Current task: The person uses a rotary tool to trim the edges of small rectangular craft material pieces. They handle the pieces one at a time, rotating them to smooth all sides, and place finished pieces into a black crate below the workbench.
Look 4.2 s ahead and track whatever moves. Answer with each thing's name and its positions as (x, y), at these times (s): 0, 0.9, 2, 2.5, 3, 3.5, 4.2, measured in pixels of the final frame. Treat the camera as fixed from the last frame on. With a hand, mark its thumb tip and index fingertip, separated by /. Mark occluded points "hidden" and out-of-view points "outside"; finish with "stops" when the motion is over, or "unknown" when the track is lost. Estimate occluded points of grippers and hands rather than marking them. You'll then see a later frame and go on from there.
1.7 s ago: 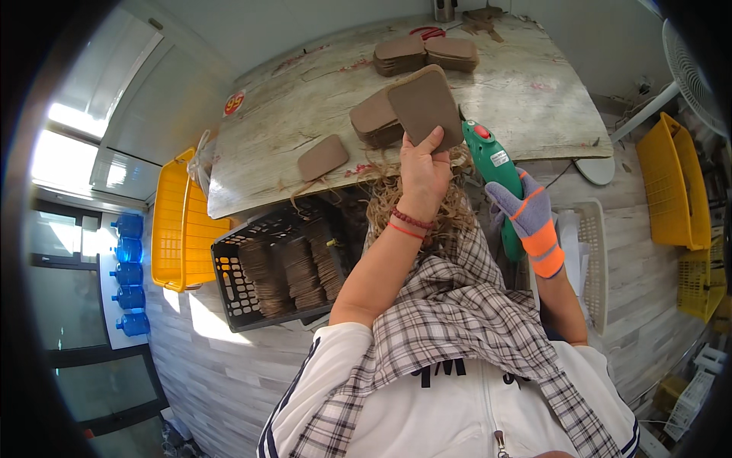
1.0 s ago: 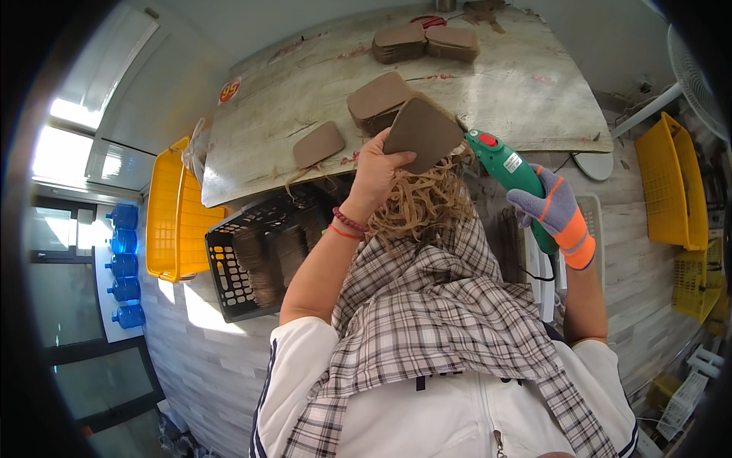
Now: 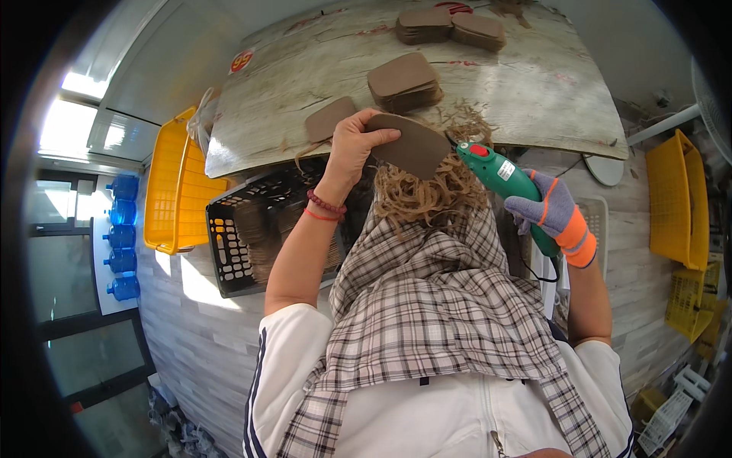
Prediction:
green electric cutter: (509, 181) (489, 172) (508, 159) (518, 153) (528, 142) (524, 175) (504, 178)
brown rounded rectangular pad: (409, 144) (377, 135) (327, 114) stops
brown rounded rectangular pad: (400, 74) (400, 74) (398, 46) (441, 66) (460, 100) (437, 131) (403, 145)
left hand: (397, 133)/(394, 125) (365, 129)/(365, 117) (404, 60)/(390, 50) (451, 85)/(433, 71) (464, 121)/(453, 102) (424, 148)/(429, 121) (391, 133)/(388, 122)
right hand: (507, 202)/(507, 186) (486, 192)/(488, 178) (500, 172)/(506, 162) (506, 162)/(512, 157) (519, 154)/(524, 151) (519, 196)/(521, 178) (500, 200)/(502, 185)

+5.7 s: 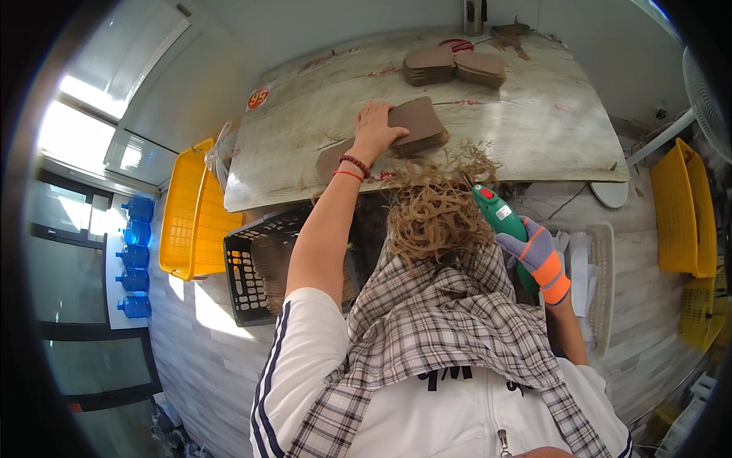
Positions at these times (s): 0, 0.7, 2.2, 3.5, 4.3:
green electric cutter: (506, 224) (505, 200) (519, 212) (489, 217) (475, 202)
brown rounded rectangular pad: (412, 120) (414, 117) (443, 181) (418, 208) (391, 185)
left hand: (405, 131)/(392, 106) (422, 132)/(409, 117) (429, 197)/(436, 174) (414, 192)/(417, 183) (380, 171)/(381, 157)
right hand: (499, 237)/(506, 225) (496, 211)/(503, 198) (512, 234)/(517, 214) (485, 238)/(489, 218) (471, 221)/(476, 204)

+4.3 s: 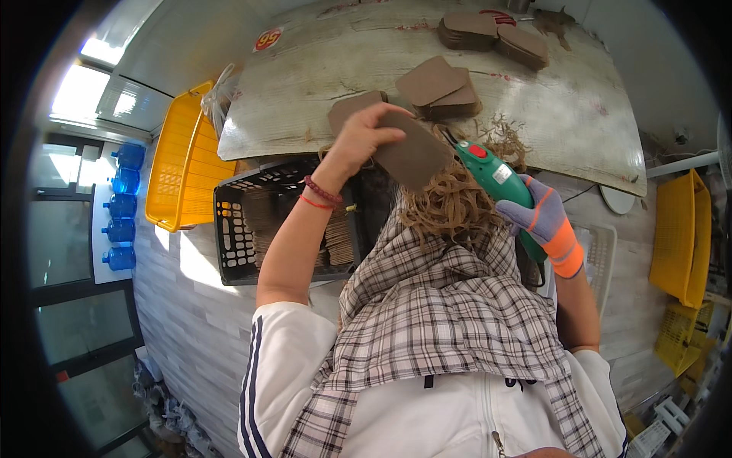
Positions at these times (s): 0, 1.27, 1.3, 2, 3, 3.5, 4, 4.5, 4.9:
green electric cutter: (503, 184) (540, 185) (541, 186) (562, 179) (545, 208) (530, 219) (501, 197) (523, 202) (528, 211)
brown rounded rectangular pad: (412, 150) (360, 113) (360, 113) (360, 113) (360, 113) (360, 113) (360, 113) hidden hidden
brown rounded rectangular pad: (430, 80) (488, 82) (491, 83) (518, 129) (477, 179) (456, 179) (450, 202) (365, 113) (365, 113)
left hand: (402, 132)/(404, 117) (477, 97)/(462, 80) (480, 99)/(466, 81) (497, 142)/(492, 119) (449, 174)/(455, 154) (442, 153)/(443, 141) (448, 176)/(456, 159) (359, 96)/(350, 72) (422, 94)/(415, 67)
right hand: (498, 205)/(502, 186) (529, 198)/(536, 187) (530, 198)/(537, 188) (551, 191)/(555, 188) (540, 229)/(542, 212) (526, 242)/(528, 221) (495, 219)/(500, 200) (517, 217)/(522, 204) (521, 225)/(526, 214)

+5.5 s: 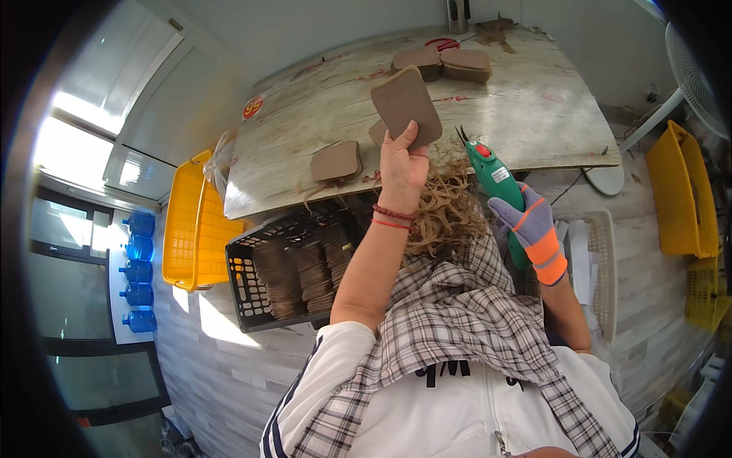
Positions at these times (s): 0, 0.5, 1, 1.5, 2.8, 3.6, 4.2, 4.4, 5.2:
green electric cutter: (500, 187) (500, 186) (509, 173) (518, 184) (493, 218) (485, 201) (498, 217) (499, 213) (507, 187)
brown rounded rectangular pad: (406, 108) (430, 120) (445, 139) (441, 147) (405, 195) (337, 164) (331, 161) stops
brown rounded rectangular pad: (377, 132) (377, 132) (377, 132) (377, 132) (377, 132) (377, 132) (397, 125) (395, 119) (442, 123)
left hand: (411, 123)/(400, 113) (439, 137)/(425, 123) (450, 156)/(441, 139) (438, 164)/(433, 143) (398, 183)/(396, 172) (324, 157)/(320, 146) (393, 138)/(377, 123) (392, 134)/(379, 121) (447, 141)/(433, 124)
right hand: (492, 199)/(500, 190) (490, 198)/(500, 188) (498, 188)/(506, 184) (513, 203)/(517, 189) (492, 238)/(495, 221) (483, 215)/(487, 203) (492, 229)/(499, 218) (492, 227)/(500, 213) (497, 202)/(507, 192)

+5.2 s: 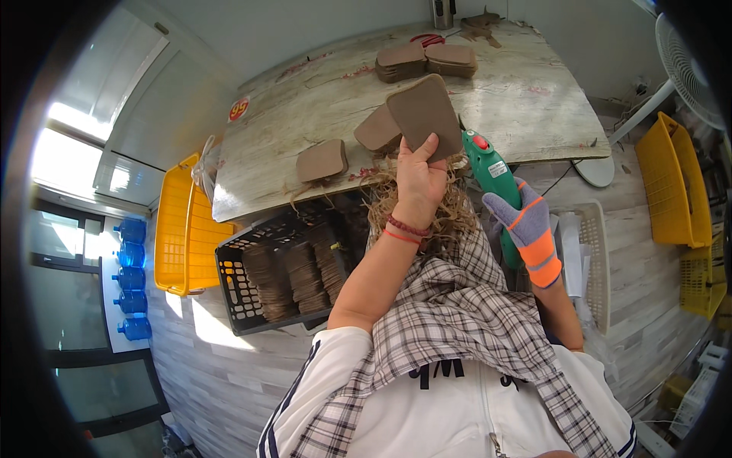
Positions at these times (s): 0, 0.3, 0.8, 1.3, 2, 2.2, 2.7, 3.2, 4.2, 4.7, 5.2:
green electric cutter: (495, 181) (500, 168) (514, 184) (499, 192) (486, 205) (480, 206) (464, 198) (481, 206) (493, 190) (494, 187) (507, 174)
brown rounded rectangular pad: (426, 117) (438, 133) (429, 145) (429, 175) (392, 178) (401, 190) (365, 177) (319, 158) stops
brown rounded rectangular pad: (377, 127) (377, 127) (377, 127) (377, 127) (377, 127) (377, 127) (377, 127) (385, 124) (409, 115) (418, 121) (437, 146)
left hand: (433, 135)/(419, 120) (444, 150)/(434, 133) (421, 161)/(418, 139) (415, 189)/(422, 165) (383, 164)/(382, 153) (398, 176)/(396, 166) (355, 167)/(351, 150) (376, 135)/(361, 116) (416, 130)/(400, 115) (427, 137)/(412, 120) (444, 161)/(433, 139)
right hand: (485, 195)/(495, 185) (491, 184)/(499, 175) (509, 203)/(513, 188) (493, 213)/(498, 193) (485, 226)/(488, 211) (478, 228)/(483, 211) (459, 213)/(463, 199) (475, 221)/(482, 209) (484, 204)/(492, 193) (484, 202)/(493, 193) (495, 190)/(502, 180)

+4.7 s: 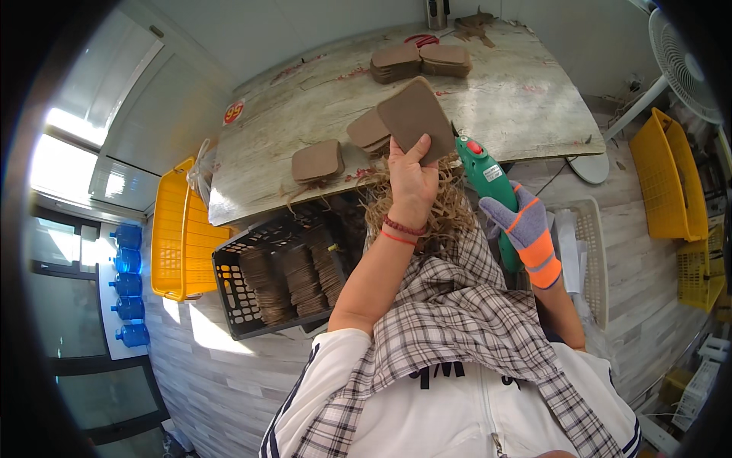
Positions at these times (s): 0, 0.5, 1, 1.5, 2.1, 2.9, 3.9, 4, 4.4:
green electric cutter: (492, 185) (504, 172) (503, 199) (490, 194) (478, 205) (480, 198) (486, 192) stops
brown rounded rectangular pad: (415, 120) (435, 145) (419, 166) (416, 185) (397, 190) (315, 158) stops
brown rounded rectangular pad: (367, 127) (367, 127) (367, 127) (367, 127) (367, 127) (367, 127) (383, 121) (398, 123) (409, 125)
left hand: (424, 136)/(409, 120) (441, 161)/(429, 139) (410, 183)/(414, 151) (404, 190)/(404, 170) (393, 179)/(391, 166) (303, 152)/(299, 141) (390, 130)/(375, 120) (404, 134)/(389, 123) (419, 136)/(402, 124)
right hand: (482, 201)/(491, 191) (492, 188)/(499, 179) (498, 221)/(503, 201) (485, 215)/(490, 199) (476, 226)/(481, 211) (476, 212)/(481, 201) (478, 204)/(487, 192) stops

